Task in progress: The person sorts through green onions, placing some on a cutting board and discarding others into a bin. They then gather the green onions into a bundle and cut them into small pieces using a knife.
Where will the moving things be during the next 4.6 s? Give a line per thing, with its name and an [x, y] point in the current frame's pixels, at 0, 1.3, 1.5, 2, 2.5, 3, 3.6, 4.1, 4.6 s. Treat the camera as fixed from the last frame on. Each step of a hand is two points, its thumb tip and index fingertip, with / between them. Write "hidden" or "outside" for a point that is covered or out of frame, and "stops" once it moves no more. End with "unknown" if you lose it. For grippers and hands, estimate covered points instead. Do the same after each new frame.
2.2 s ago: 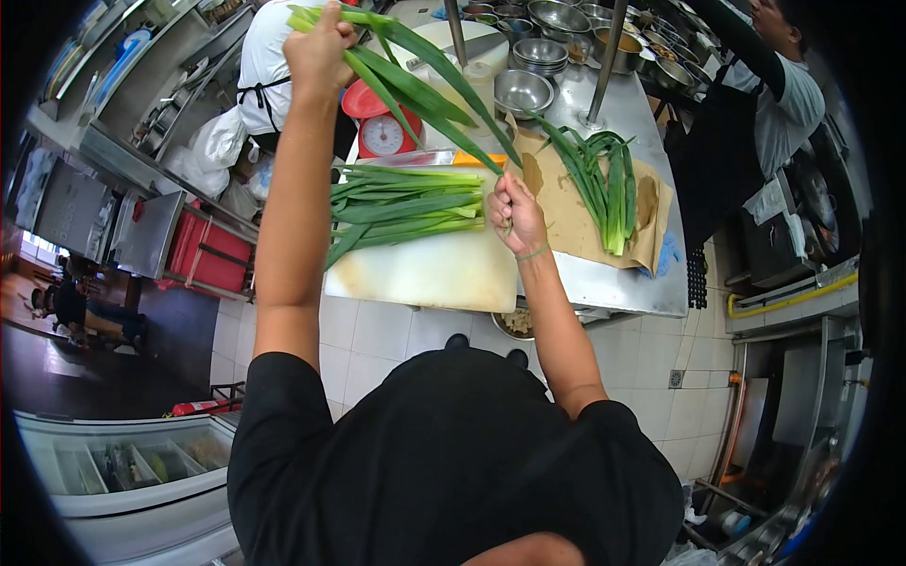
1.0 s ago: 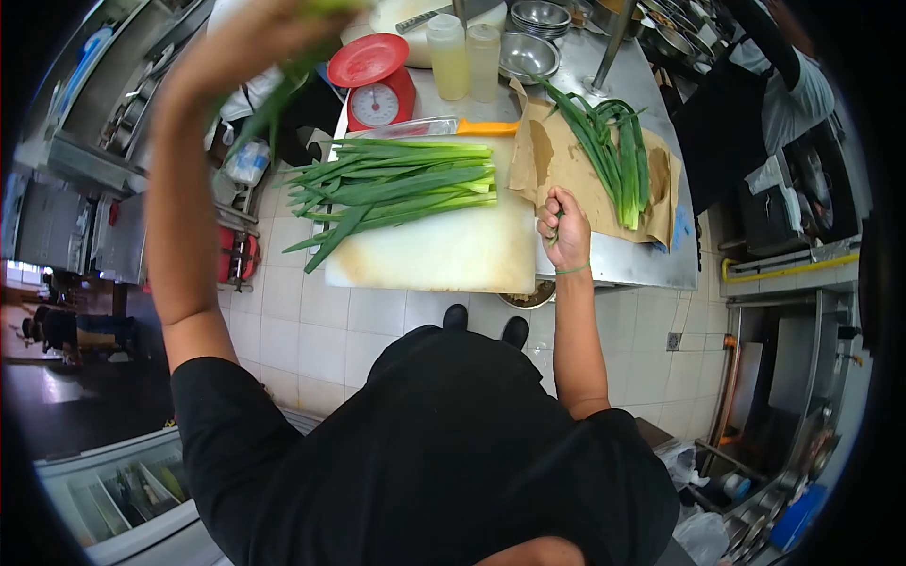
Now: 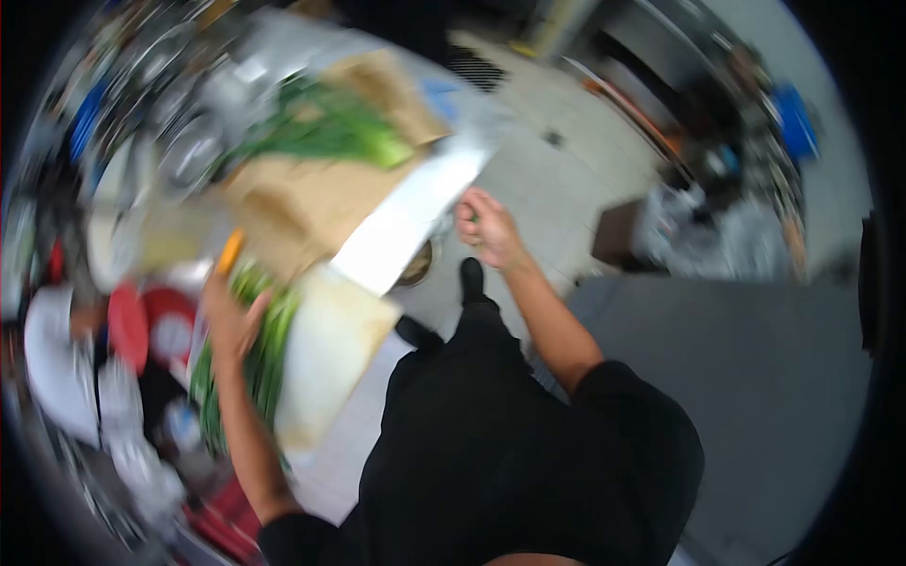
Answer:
bunch of green onions: [340, 116] [340, 116] [340, 116] [340, 116] [340, 116] [333, 111] [308, 93] [204, 76] [143, 105]
left hand: [262, 295]/[216, 264] [585, 172]/[592, 163] [597, 178]/[593, 175] [404, 230]/[397, 213] [378, 172]/[385, 147] [376, 172]/[378, 152] [361, 122]/[352, 83] [128, 35]/[133, 28] unknown
right hand: [467, 193]/[463, 199] [640, 201]/[638, 201] [582, 163]/[576, 165] [423, 142]/[415, 146] [404, 156]/[404, 145] [383, 166]/[387, 149] [351, 104]/[351, 100] [369, 128]/[364, 131] [389, 82]/[375, 81]

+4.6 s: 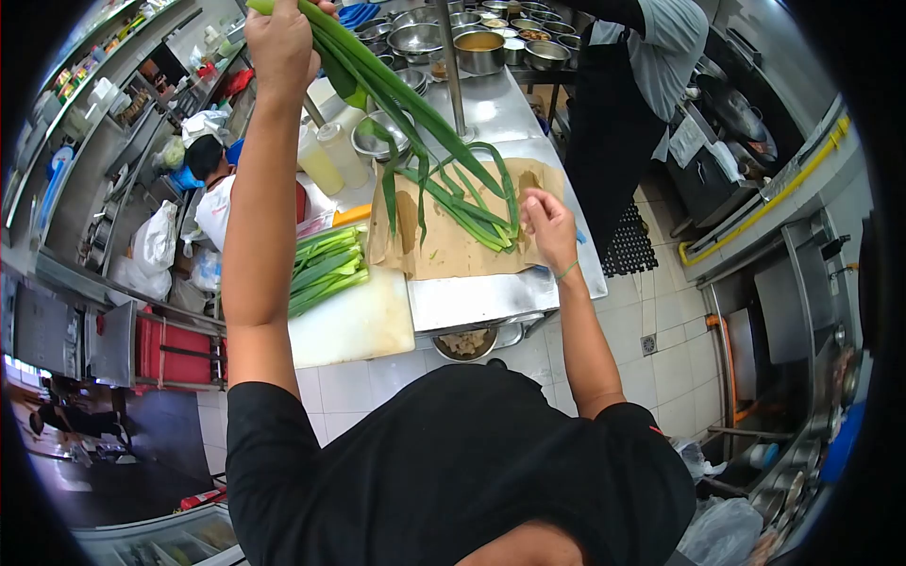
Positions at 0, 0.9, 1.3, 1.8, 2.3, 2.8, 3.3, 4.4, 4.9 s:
bunch of green onions: [379, 85] [382, 86] [388, 75] [375, 91] [398, 103] [410, 98] [443, 116] [320, 166] [300, 161]
left hand: outside [246, 6]/[268, 10] [250, 10]/[267, 10] [260, 21]/[265, 26] [291, 10]/[297, 20] [293, 1]/[313, 10] outside [154, 107]/[166, 110] [88, 137]/[99, 141]
right hand: [528, 200]/[523, 193] [547, 180]/[539, 189] [492, 226]/[483, 235] [517, 219]/[511, 226] [518, 150]/[503, 154] [510, 166]/[508, 173] [520, 203]/[513, 207] [432, 224]/[438, 232] [409, 233]/[412, 244]

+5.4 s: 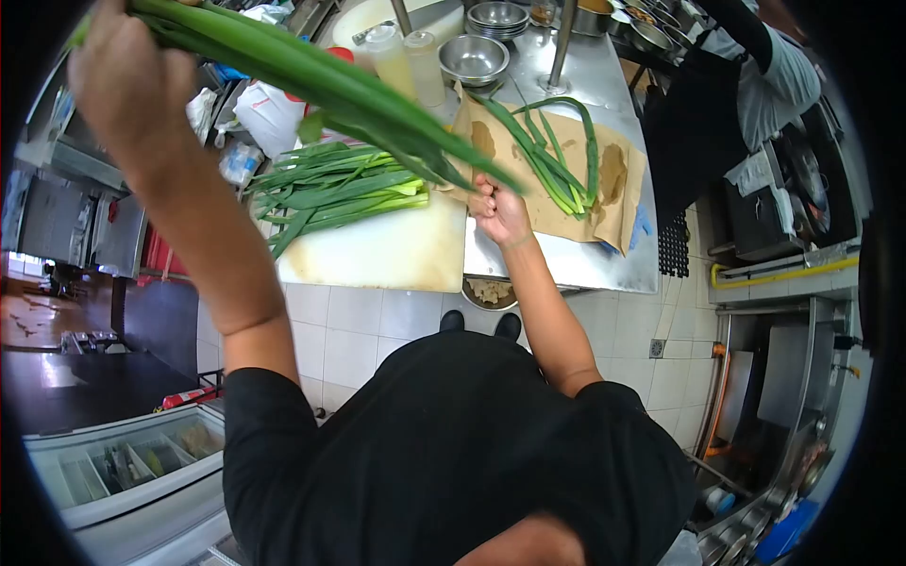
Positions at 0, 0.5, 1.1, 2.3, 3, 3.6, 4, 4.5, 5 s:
bunch of green onions: [319, 82] [293, 143] [335, 161] [345, 158] hidden hidden hidden hidden hidden
bunch of green onions: [548, 167] [548, 167] [548, 167] [548, 167] [546, 154] [531, 151] [533, 138] [550, 152] [519, 14]
right hand: [491, 176]/[487, 181] [484, 195]/[476, 189] [451, 190]/[440, 191] [449, 165]/[440, 162] [596, 207]/[593, 214] [582, 205]/[585, 212] [579, 208]/[584, 214] [601, 205]/[596, 213] [599, 214]/[592, 209]

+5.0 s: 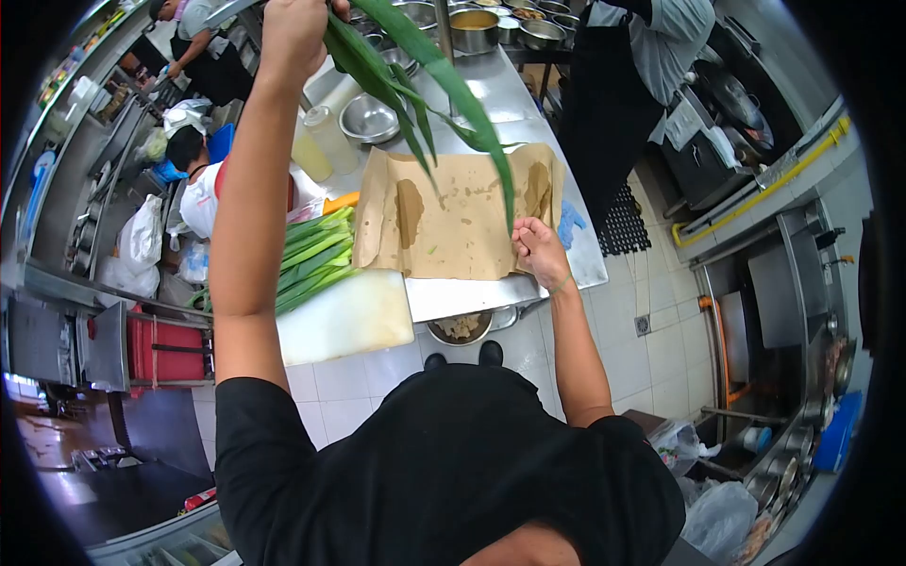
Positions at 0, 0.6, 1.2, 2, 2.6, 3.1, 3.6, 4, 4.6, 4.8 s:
bunch of green onions: [382, 71] [363, 61] [354, 73] [383, 77] [404, 81] [413, 85] [378, 97] [381, 75] [384, 94] [389, 99]
right hand: [521, 228]/[512, 226] [524, 166]/[499, 165] [523, 190]/[516, 215] [460, 177]/[446, 185] [490, 154]/[476, 156] [485, 189]/[468, 209] [479, 184]/[473, 199] [482, 170]/[478, 185] [452, 200]/[445, 207] [445, 205]/[432, 223]

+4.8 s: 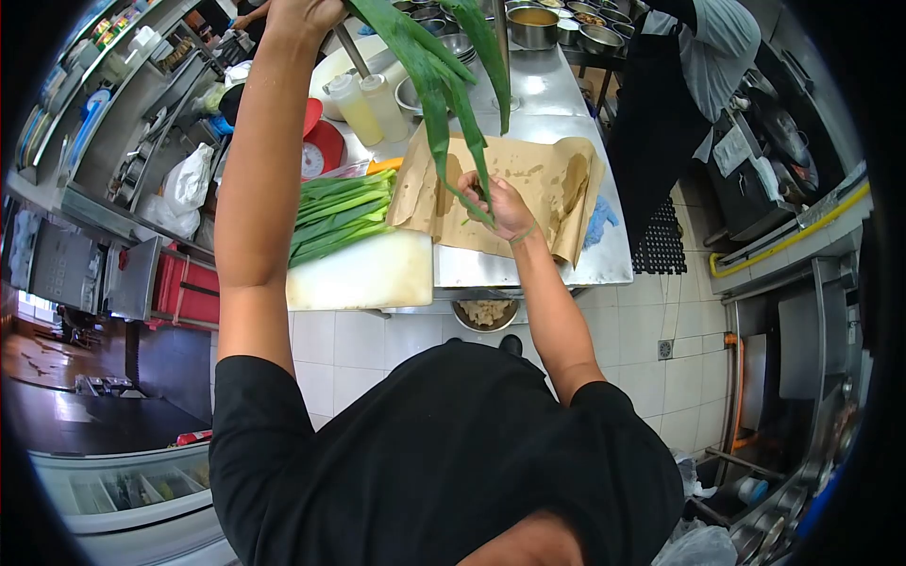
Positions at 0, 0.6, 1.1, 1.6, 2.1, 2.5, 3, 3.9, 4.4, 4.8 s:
bunch of green onions: [435, 64] [416, 73] [392, 71] [322, 70] [249, 177] [304, 199] [310, 204] hidden hidden hidden
left hand: outside outside outside outside/[155, 0] [300, 166]/[304, 155] [375, 205]/[359, 192] [386, 216]/[358, 177] [433, 225]/[422, 184] [487, 224]/[473, 196] [495, 204]/[497, 195]
right hand: [479, 171]/[464, 187] [510, 160]/[501, 170] [456, 191]/[438, 204] [462, 170]/[455, 178] [470, 191]/[466, 199] [473, 202]/[466, 208] [396, 193]/[398, 190] [546, 215]/[583, 219] [531, 207]/[538, 203] [505, 198]/[510, 201]

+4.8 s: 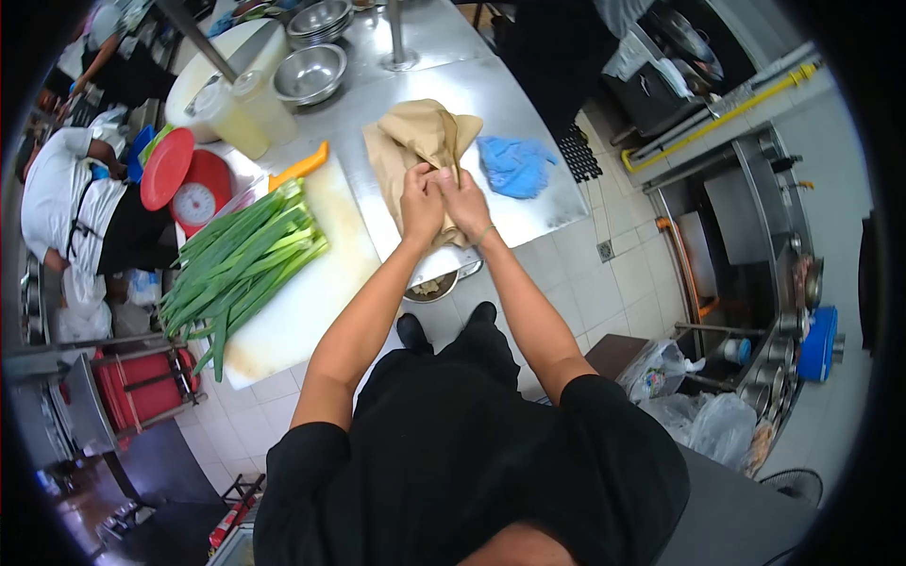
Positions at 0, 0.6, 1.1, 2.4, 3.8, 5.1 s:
brown paper sheet: [420, 158] [637, 179] [688, 368] hidden hidden [670, 374]
left hand: [431, 181]/[429, 169] [646, 239]/[641, 219] [618, 339]/[620, 331] [649, 281]/[643, 276] [267, 463]/[266, 461] [495, 367]/[491, 364]
right hand: [443, 171]/[445, 171] [655, 221]/[639, 219] [684, 377]/[689, 382] [610, 240]/[607, 245] [258, 475]/[250, 473] [658, 376]/[666, 378]

